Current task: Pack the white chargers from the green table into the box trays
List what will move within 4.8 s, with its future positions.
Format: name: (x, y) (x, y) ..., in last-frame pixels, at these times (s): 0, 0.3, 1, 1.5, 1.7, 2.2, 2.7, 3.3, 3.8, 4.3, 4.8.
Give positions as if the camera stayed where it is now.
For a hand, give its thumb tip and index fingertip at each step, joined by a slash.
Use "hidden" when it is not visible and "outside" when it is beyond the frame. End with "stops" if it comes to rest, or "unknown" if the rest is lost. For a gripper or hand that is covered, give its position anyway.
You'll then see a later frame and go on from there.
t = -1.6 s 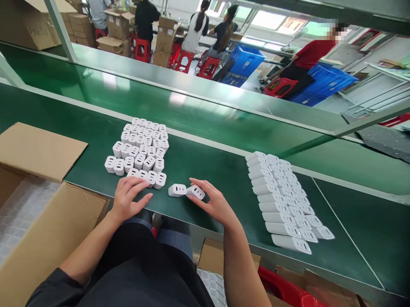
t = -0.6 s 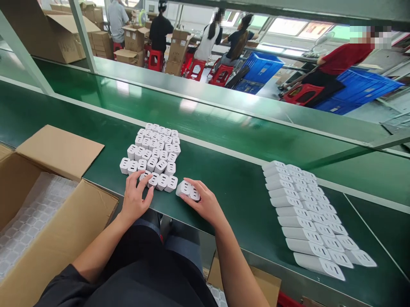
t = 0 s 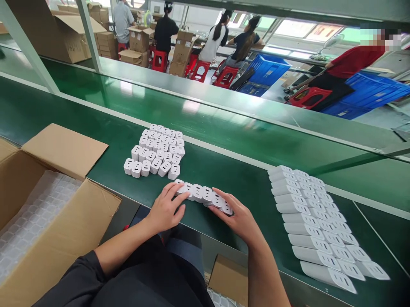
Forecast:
white charger: (216, 200) (244, 204) stops
white charger: (226, 206) (255, 216) stops
white charger: (186, 190) (220, 190) stops
white charger: (128, 166) (128, 167) (127, 169) (135, 181) (143, 183) (146, 187) (154, 186) (169, 180) (182, 175) stops
white charger: (136, 169) (136, 169) (136, 170) (147, 182) (155, 187) (156, 185) (163, 185) (183, 181) (190, 178) stops
white charger: (174, 171) (174, 171) (166, 177) (161, 181) (162, 182) (167, 185) (172, 188) (192, 185) (197, 185) (199, 187) (200, 185)
left hand: (182, 204)/(189, 192) (151, 176)/(150, 163) (138, 175)/(137, 161) (145, 189)/(147, 175) (151, 192)/(152, 179) (156, 193)/(152, 178) (166, 192)/(168, 177) (187, 191)/(193, 177) (183, 190)/(196, 171) stops
right hand: (210, 205)/(210, 188) (233, 208)/(241, 189) (152, 171)/(139, 165) (154, 187)/(156, 173) (157, 194)/(154, 178) (153, 197)/(156, 179) (172, 195)/(167, 178) (191, 193)/(190, 177) (194, 193)/(197, 172) (193, 189)/(194, 177) (193, 193)/(197, 174)

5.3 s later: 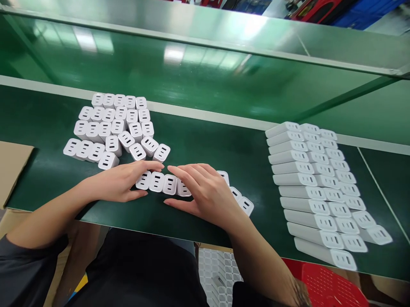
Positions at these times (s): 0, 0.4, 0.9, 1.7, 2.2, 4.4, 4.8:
white charger: hidden hidden (214, 180) (211, 179) (208, 183) (199, 190) (199, 190)
white charger: (222, 178) hidden hidden (226, 180) (225, 187) (219, 195) (237, 176)
white charger: (143, 180) (144, 181) (144, 179) (143, 178) (141, 178) hidden (134, 177)
white charger: (156, 182) (156, 182) (155, 181) (147, 179) stops
right hand: (165, 198)/(168, 169) (186, 207)/(180, 166) (203, 199)/(194, 163) (224, 172)/(211, 167) (218, 180)/(204, 175) (218, 208)/(211, 190) (234, 181)/(223, 167)

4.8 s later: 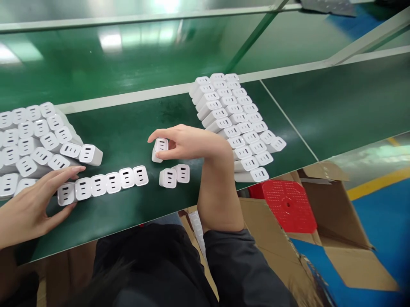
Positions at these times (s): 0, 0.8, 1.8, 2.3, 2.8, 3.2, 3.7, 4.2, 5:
white charger: (168, 178) (168, 178) (168, 178) (168, 178) (175, 178) (146, 182) (150, 175) stops
white charger: (182, 173) hidden (182, 105) (186, 105) (190, 105) stops
white charger: (160, 149) (155, 175) (176, 95) (180, 96) stops
white charger: (66, 194) (94, 224) (97, 215) (98, 215) (126, 220) (139, 215) (189, 137) (187, 115) (187, 115)
white charger: (83, 188) (83, 188) (83, 188) (83, 188) (83, 188) (83, 188) (83, 188) (87, 192) (94, 191)
left hand: (73, 198)/(78, 168) (96, 234)/(95, 208) (100, 224)/(94, 207) (101, 223)/(95, 207) (125, 231)/(128, 212) (142, 230)/(135, 202) (131, 223)/(136, 215) (98, 207)/(97, 181) (97, 201)/(99, 170)
right hand: (158, 155)/(151, 146) (166, 191)/(149, 174) (173, 99)/(177, 88) (174, 93)/(173, 82) (173, 188)/(164, 161) (151, 218)/(140, 187) (186, 140)/(191, 127) (147, 141)/(144, 131) (126, 162)/(120, 161)

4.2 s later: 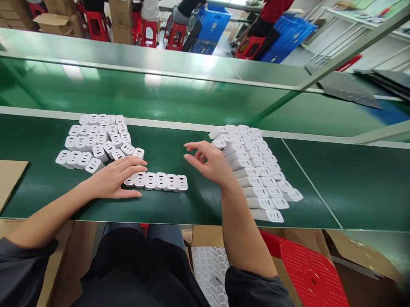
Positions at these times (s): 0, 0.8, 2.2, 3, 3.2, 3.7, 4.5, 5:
left hand: (139, 192)/(146, 173) (135, 189)/(144, 167) (130, 187)/(141, 166) (129, 182)/(131, 169) (131, 181)/(133, 172) (131, 183)/(136, 173) (133, 188)/(138, 171) (132, 190)/(143, 170)
right hand: (188, 156)/(185, 149) (167, 166)/(159, 165) (166, 193)/(153, 175) (167, 194)/(154, 177) (167, 194)/(154, 177) (167, 194)/(154, 178) (167, 194)/(153, 174) (167, 196)/(153, 175)

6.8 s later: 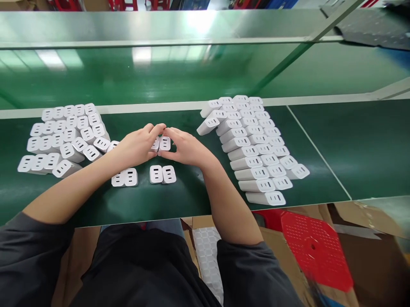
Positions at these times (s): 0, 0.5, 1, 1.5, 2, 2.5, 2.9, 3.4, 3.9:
white charger: (168, 174) (168, 174) (168, 174) (168, 174) (159, 175) (155, 172) (150, 169) (66, 203) outside
white charger: (155, 144) (156, 143) (204, 129) (208, 134) (213, 142) (213, 142) (213, 142) hidden hidden
white charger: (165, 143) (166, 146) (211, 133) (214, 140) (218, 151) (218, 151) (218, 151) hidden hidden
white charger: (156, 174) (156, 174) (156, 174) (156, 174) (148, 175) (145, 173) (140, 171) (75, 219) (2, 282)
white charger: (118, 178) (118, 178) (118, 178) (118, 178) hidden hidden hidden (75, 254) outside
white charger: (131, 177) (131, 177) (131, 177) (131, 177) (135, 176) (119, 192) (103, 209) (78, 234) (7, 299)
right hand: (160, 153)/(156, 136) (154, 149)/(156, 136) (202, 132)/(219, 122) (184, 135)/(188, 119) (147, 188)/(145, 167) (152, 186)/(153, 157) (154, 186)/(158, 156) (75, 250)/(36, 236) (12, 293)/outside

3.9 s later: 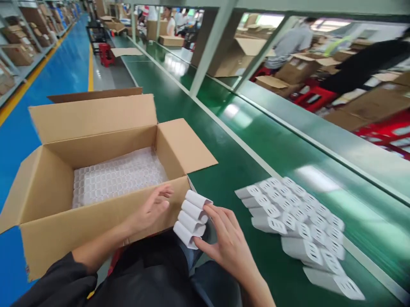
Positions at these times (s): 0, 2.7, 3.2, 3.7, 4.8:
white charger: (262, 184) (262, 184) (262, 184) (263, 190) (256, 191)
white charger: (273, 197) (273, 197) (273, 197) (273, 197) (271, 205)
white charger: (275, 218) (275, 218) (275, 218) (275, 218) (287, 233)
right hand: (197, 228)/(200, 206) (182, 181)/(177, 172) (328, 268)/(364, 259) (294, 255)/(309, 243) (285, 251)/(291, 231)

